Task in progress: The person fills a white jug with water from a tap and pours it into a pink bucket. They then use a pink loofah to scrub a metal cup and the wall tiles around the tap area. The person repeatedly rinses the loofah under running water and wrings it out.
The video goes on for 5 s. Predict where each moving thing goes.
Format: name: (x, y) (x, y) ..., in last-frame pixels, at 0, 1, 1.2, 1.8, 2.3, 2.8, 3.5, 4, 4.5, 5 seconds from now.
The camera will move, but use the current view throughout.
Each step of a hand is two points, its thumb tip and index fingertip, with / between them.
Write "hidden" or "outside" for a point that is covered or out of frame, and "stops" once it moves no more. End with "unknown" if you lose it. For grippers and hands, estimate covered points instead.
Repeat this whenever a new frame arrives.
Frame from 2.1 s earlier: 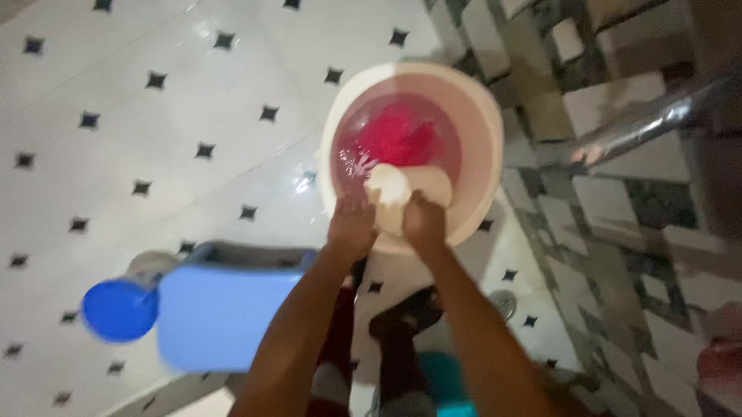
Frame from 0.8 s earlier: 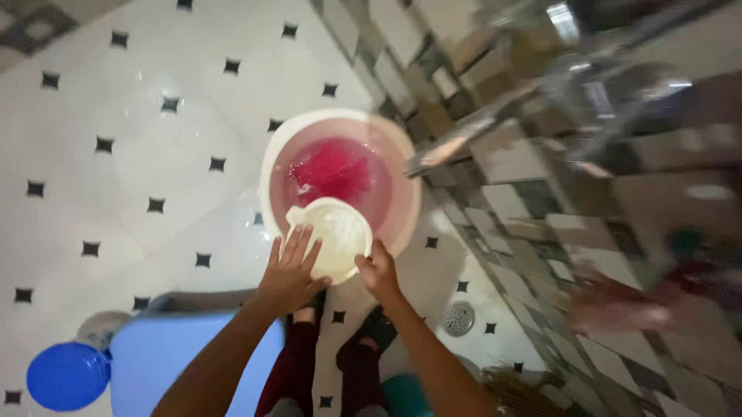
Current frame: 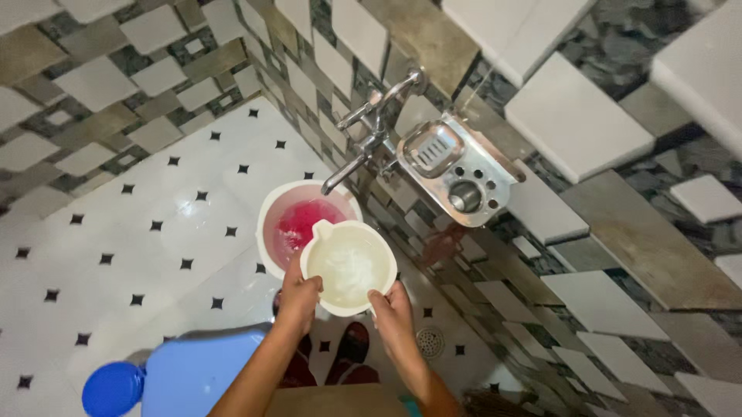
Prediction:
white plastic jug: (349, 268) (382, 154) (389, 139) (371, 72) (329, 129) (329, 158) (359, 175) (343, 157) (321, 141) (318, 119)
left hand: (321, 285)/(316, 249) (337, 156)/(355, 128) (363, 120)/(371, 120) (401, 129)/(406, 131) (361, 138)/(381, 129) (347, 178)/(364, 157) (375, 176)/(369, 181) (366, 161)/(354, 175) (361, 146)/(376, 132) (365, 132)/(367, 120)
right hand: (372, 291)/(374, 287) (379, 187)/(398, 190) (397, 162)/(411, 173) (378, 90)/(383, 107) (334, 143)/(342, 158) (337, 168)/(342, 183) (370, 182)/(377, 193) (354, 172)/(360, 182) (335, 146)/(339, 153) (326, 129)/(336, 138)

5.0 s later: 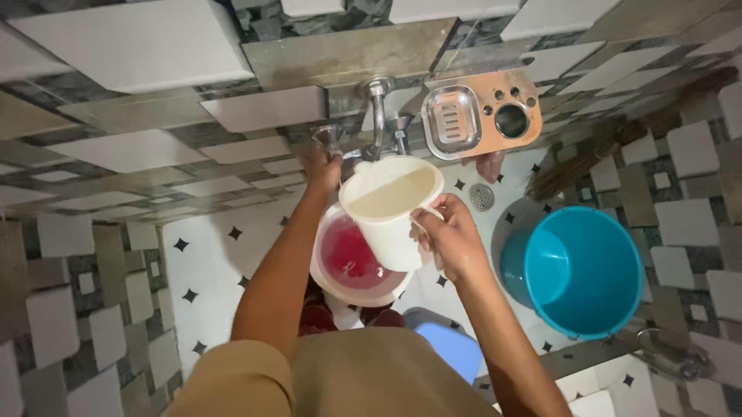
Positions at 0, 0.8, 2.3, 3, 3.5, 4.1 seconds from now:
white plastic jug: (392, 208) (339, 189) (394, 220) (412, 242) (403, 221) (438, 230)
left hand: (339, 149)/(321, 138) (348, 156)/(354, 164) (341, 179)/(381, 186) (390, 208)/(391, 214) (379, 176)/(369, 162) (398, 204)/(386, 192)
right hand: (416, 208)/(424, 201) (359, 193)/(368, 196) (411, 227)/(420, 229) (431, 251)/(438, 252) (423, 226)/(430, 230) (467, 226)/(470, 230)

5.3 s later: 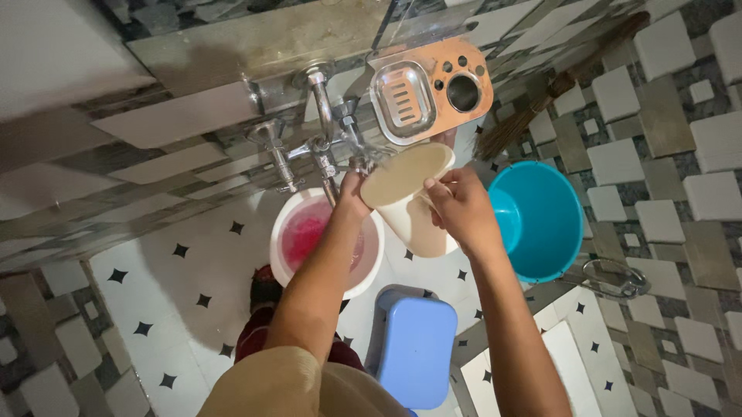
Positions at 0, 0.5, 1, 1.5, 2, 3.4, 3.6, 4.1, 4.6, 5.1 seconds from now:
white plastic jug: (409, 195) (417, 222) (409, 209) (372, 253) (361, 258) (341, 246) (341, 246) (343, 254) (369, 263) (413, 251)
left hand: (362, 156)/(382, 157) (369, 176)/(379, 178) (364, 176)/(373, 176) (345, 245)/(345, 219) (346, 268)/(337, 232) (328, 253)/(324, 241) (330, 253)/(328, 241) (331, 258)/(326, 250) (348, 276)/(343, 267) (388, 273)/(381, 257)
right hand: (429, 181)/(438, 185) (439, 197)/(441, 204) (438, 197)/(449, 200) (393, 284)/(399, 287) (357, 287)/(360, 286) (338, 260)/(340, 268) (338, 261)/(340, 268) (338, 272)/(337, 278) (369, 288)/(372, 287) (418, 285)/(423, 284)

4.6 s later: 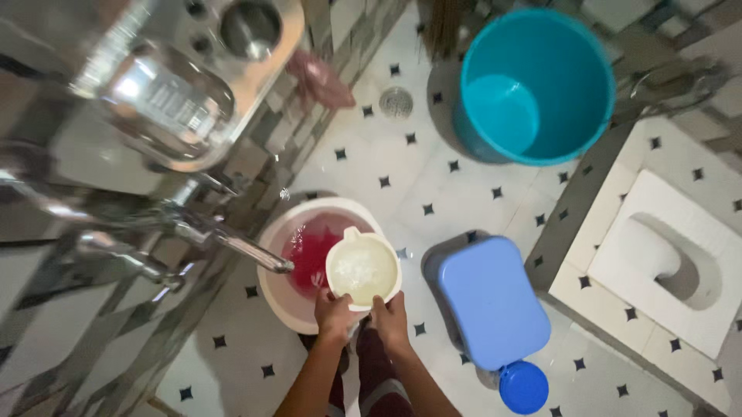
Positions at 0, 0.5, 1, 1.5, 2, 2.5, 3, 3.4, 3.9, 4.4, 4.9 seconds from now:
white plastic jug: (363, 269) (369, 252) (349, 190) (456, 37) outside outside outside outside outside outside outside
small steel cup: (248, 29) (248, 29) (248, 29) (251, 27) outside (217, 4) outside outside outside outside (422, 41)
left hand: (350, 296)/(341, 288) (357, 295)/(341, 279) (325, 256)/(317, 239) (292, 84)/(263, 45) (229, 1)/outside outside outside outside outside outside (431, 14)/(407, 2)
right hand: (377, 297)/(382, 292) (397, 291)/(405, 283) (396, 236)/(406, 227) (527, 76)/(530, 71) outside outside outside outside outside outside outside

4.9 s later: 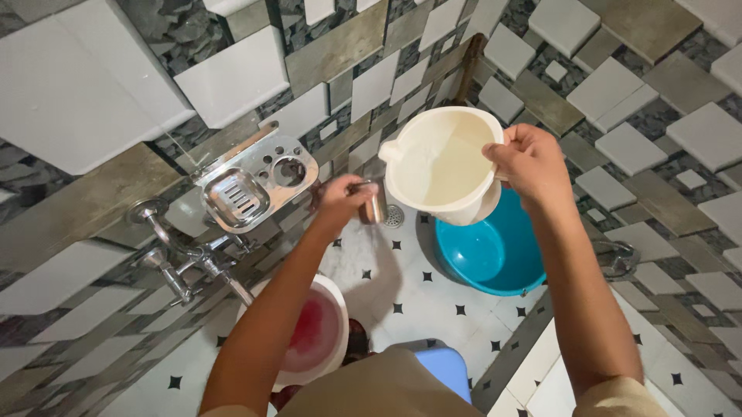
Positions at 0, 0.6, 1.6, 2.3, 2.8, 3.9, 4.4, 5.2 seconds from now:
white plastic jug: (443, 163) (435, 170) (397, 167) (390, 166) (383, 162) (351, 167) (337, 173) (366, 174)
small steel cup: (371, 202) (362, 196) (331, 192) (326, 201) (304, 189) (270, 186) (277, 204) (262, 171)
left hand: (373, 193)/(366, 182) (351, 173)/(336, 171) (348, 205)/(325, 176) (345, 221)/(321, 205) (324, 202)/(315, 203) (287, 186)/(255, 175) (305, 215)/(269, 180) (279, 177)/(247, 151)
right hand: (488, 146)/(495, 148) (480, 152)/(487, 154) (428, 138)/(441, 140) (426, 138)/(434, 137) (424, 135)/(431, 135) (391, 138)/(400, 138) (368, 142)/(382, 138) (404, 148)/(413, 150)

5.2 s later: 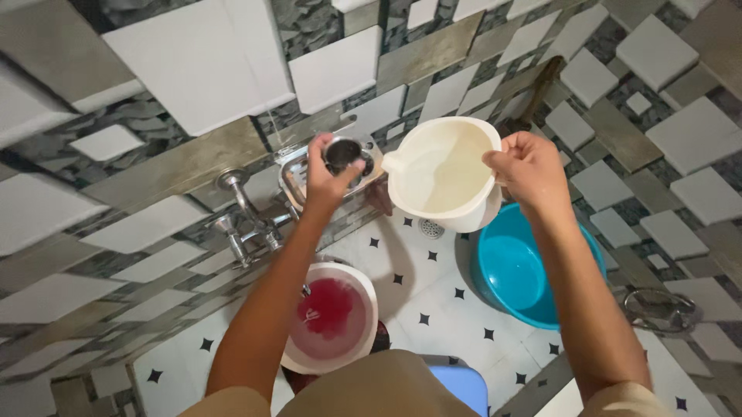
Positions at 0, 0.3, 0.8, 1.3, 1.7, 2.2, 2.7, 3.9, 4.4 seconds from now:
white plastic jug: (445, 173) (455, 168) (458, 176) (457, 175) (451, 174) (437, 176) (382, 234) (349, 334) (346, 332)
small steel cup: (343, 156) (369, 174) (367, 162) (361, 141) (360, 160) (367, 162) (359, 162) hidden hidden
left hand: (358, 164)/(332, 136) (380, 185)/(364, 150) (351, 160)/(366, 140) (370, 156)/(353, 113) (366, 177)/(354, 143) (366, 163)/(366, 156) (341, 214)/(346, 214) (328, 334)/(320, 322) (326, 337)/(324, 326)
right hand: (488, 153)/(497, 156) (495, 149)/(503, 151) (497, 158)/(506, 160) (496, 158)/(503, 160) (490, 157)/(499, 159) (480, 166)/(486, 168) (418, 246)/(429, 247) (370, 335)/(377, 332) (364, 335)/(372, 325)

